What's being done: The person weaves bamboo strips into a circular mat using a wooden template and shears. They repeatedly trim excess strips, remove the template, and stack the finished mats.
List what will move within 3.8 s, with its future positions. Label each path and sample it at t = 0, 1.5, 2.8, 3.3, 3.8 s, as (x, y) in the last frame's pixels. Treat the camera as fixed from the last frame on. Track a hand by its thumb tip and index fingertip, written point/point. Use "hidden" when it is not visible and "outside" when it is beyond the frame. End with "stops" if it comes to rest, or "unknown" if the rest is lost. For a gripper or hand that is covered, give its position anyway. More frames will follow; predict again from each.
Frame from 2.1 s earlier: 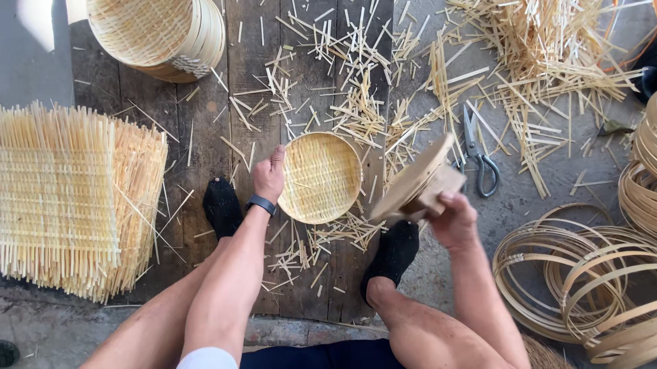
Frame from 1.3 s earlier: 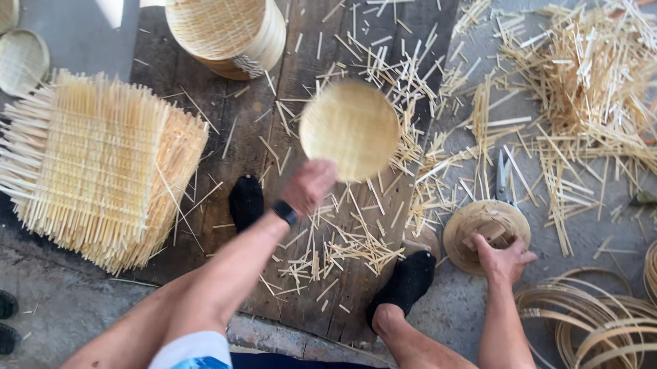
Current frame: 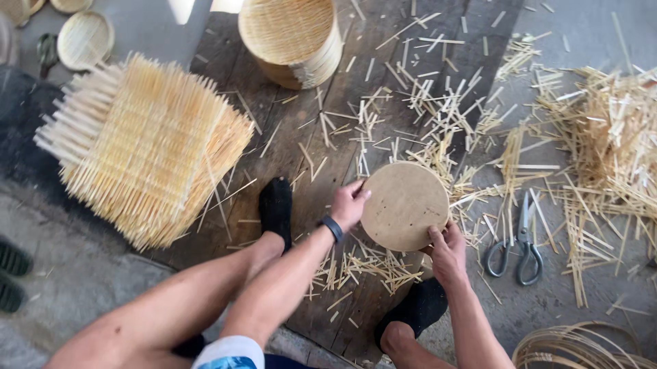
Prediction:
round wooden template: (404, 206) (412, 220) hidden hidden hidden
woven bamboo mat: (144, 144) (349, 124) (424, 196) (440, 215) (440, 215)
left hand: (368, 189)/(365, 178) (342, 208)/(356, 195) (361, 181)/(340, 150) (358, 153)/(337, 124) (475, 221)/(478, 197)
right hand: (433, 225)/(433, 214) (504, 231)/(463, 219) outside outside outside

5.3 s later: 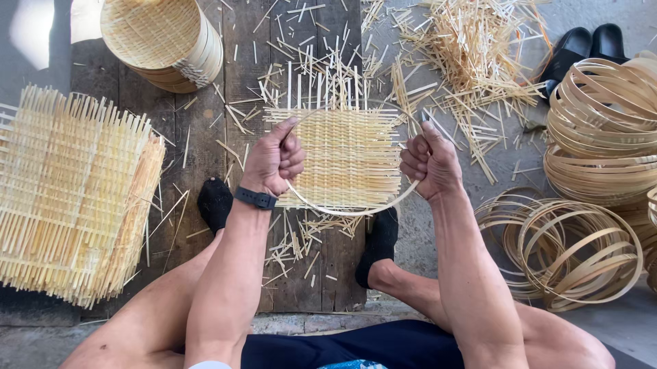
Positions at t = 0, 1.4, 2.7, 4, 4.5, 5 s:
woven bamboo mat: (337, 157) (337, 157) (330, 153) (352, 130) (320, 192) (324, 177)
bamboo hoop: (352, 159) (317, 174) (329, 166) (345, 146) (312, 198) (316, 189)
metal shears: (428, 121) (428, 121) (428, 121) (428, 121) (411, 173) (416, 198)
left hand: (287, 118)/(285, 143) (273, 174)/(269, 174) (317, 129)/(319, 128) (328, 161)/(326, 141) (326, 184)/(275, 186) (335, 198)/(306, 162)
right hand: (427, 120)/(427, 151) (356, 169)/(359, 163) (300, 211)/(298, 179) (460, 172)/(461, 172) (410, 200)/(427, 188) (401, 212)/(409, 219)

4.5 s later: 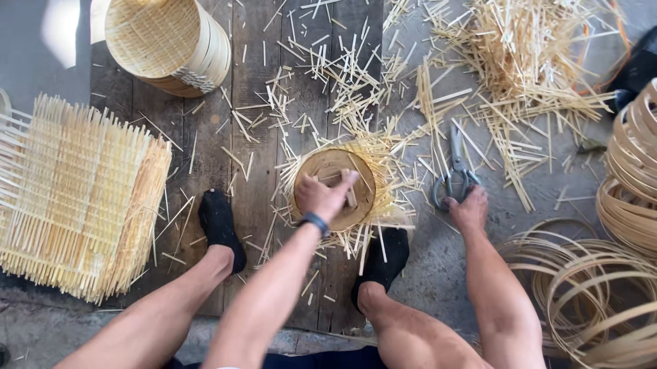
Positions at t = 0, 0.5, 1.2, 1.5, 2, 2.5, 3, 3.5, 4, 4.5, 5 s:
metal shears: (457, 167) (450, 203) (415, 188) (392, 181) (389, 172) (385, 171) (386, 166) (391, 170) (401, 177) (396, 171) (388, 170)
left hand: (350, 177)/(298, 171) (357, 193)/(330, 153) (357, 202)/(343, 156) (360, 203)/(343, 157) (351, 218)/(351, 168) (330, 225)/(356, 182) (363, 196)/(340, 169) (354, 210)/(346, 183) (361, 208)/(326, 161) (354, 217)/(344, 172) (344, 209)/(354, 172)
right hand: (449, 199)/(473, 187) (430, 218)/(438, 227) (397, 205)/(408, 215) (394, 203)/(417, 188) (404, 183)/(418, 178) (401, 185)/(416, 173) (397, 180)/(415, 173) (409, 175)/(420, 172) (414, 181)/(423, 171) (407, 179)/(422, 172) (406, 183)/(420, 168)

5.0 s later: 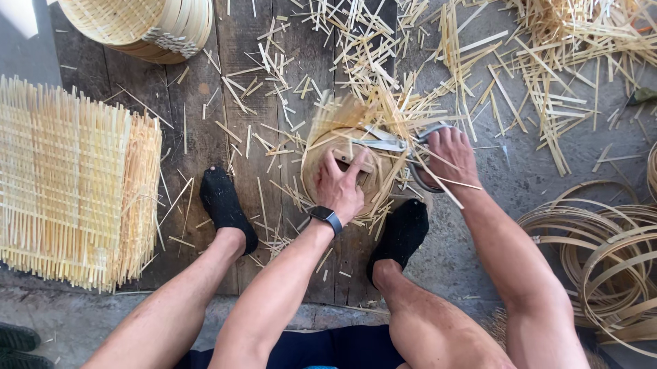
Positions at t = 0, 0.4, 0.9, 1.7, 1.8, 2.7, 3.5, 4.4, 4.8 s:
round wooden template: (347, 169) (343, 167) (342, 168) (341, 177) (341, 178) (357, 178) (357, 178) (359, 163) (355, 160)
woven bamboo mat: (347, 167) (343, 167) (342, 168) (341, 177) (341, 178) (357, 178) (357, 178) (359, 163) (353, 159)
bamboo hoop: (347, 169) (343, 167) (342, 168) (341, 177) (341, 178) (357, 178) (357, 178) (359, 163) (353, 159)
metal shears: (403, 146) (408, 143) (409, 145) (398, 144) (404, 136) (503, 117) (496, 112) stops
left hand: (354, 190)/(365, 151) (340, 193)/(364, 165) (372, 192)/(349, 147) (349, 211)/(367, 182) (353, 209)/(368, 184) (350, 144)/(332, 125) (354, 136)/(346, 120) (334, 193)/(339, 190) (329, 191)/(324, 184)
right hand: (422, 158)/(439, 141) (426, 156)/(441, 140) (425, 158)/(440, 141) (431, 154)/(433, 139) (429, 152)/(439, 140) (469, 149)/(493, 137) (412, 167)/(409, 165) (389, 188)/(387, 190) (394, 180)/(418, 159)

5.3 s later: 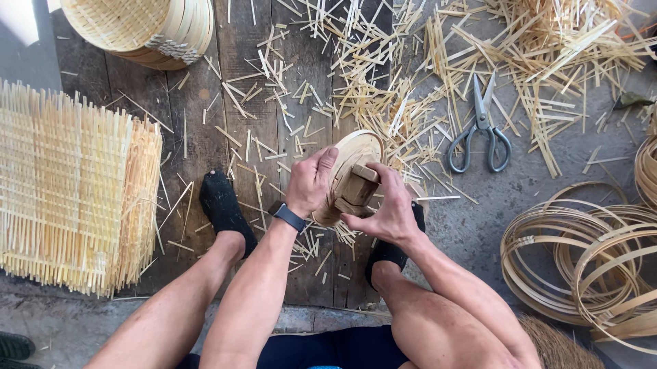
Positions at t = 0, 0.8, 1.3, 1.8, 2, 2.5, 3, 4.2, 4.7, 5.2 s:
round wooden template: (351, 181) (447, 155) (449, 154) (438, 152) (416, 152) (343, 143) (335, 138) hidden hidden hidden
woven bamboo mat: (341, 172) (328, 147) outside outside outside stops
bamboo hoop: (343, 174) (328, 147) outside outside outside stops
woven bamboo mat: (60, 187) (60, 187) (60, 187) (60, 187) (60, 187) (60, 187) outside (326, 82) (341, 146) (342, 141)
left hand: (330, 147)/(336, 148) (302, 195)/(311, 179) (152, 29)/(166, 13) (157, 25)/(162, 12) (167, 25)/outside (297, 135)/(291, 121) outside (274, 189)/(297, 174) (293, 158)/(245, 136) (335, 193)/(355, 154)
right hand: (346, 215)/(371, 163) (466, 183)/(480, 148) (467, 179)/(483, 149) (452, 179)/(473, 145) (445, 176)/(447, 140) (396, 140)/(383, 141) (400, 144)/(394, 142) (458, 137)/(419, 137) (393, 154)/(398, 145) (404, 151)/(412, 144)

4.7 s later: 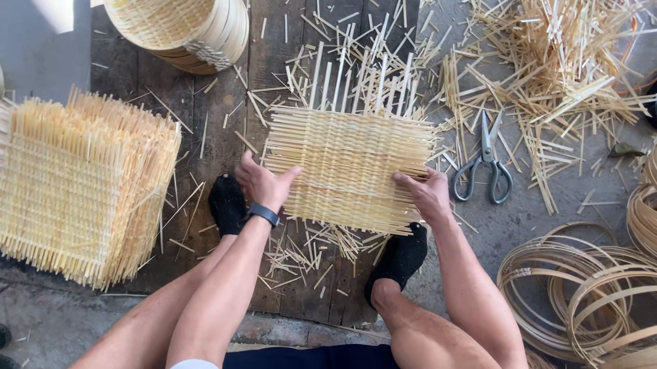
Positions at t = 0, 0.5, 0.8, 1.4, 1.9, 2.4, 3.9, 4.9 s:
woven bamboo mat: (347, 166) (348, 161) (346, 138) (359, 160) stops
bamboo hoop: hidden hidden outside outside (485, 153) (391, 192) (352, 163) (355, 168)
left hand: (301, 172)/(258, 148) (338, 210)/(360, 174) (343, 201)/(364, 159) (367, 175)/(364, 140) (436, 189)/(459, 208) (319, 138)/(339, 134) (311, 160)/(303, 155) (314, 163)/(307, 160)
right hand: (396, 177)/(401, 169) (407, 175)/(414, 170) (597, 261)/(616, 263) (631, 353)/(637, 354) (472, 269)/(474, 239) (486, 146)/(455, 164) (400, 166)/(407, 159) (399, 169)/(407, 161)

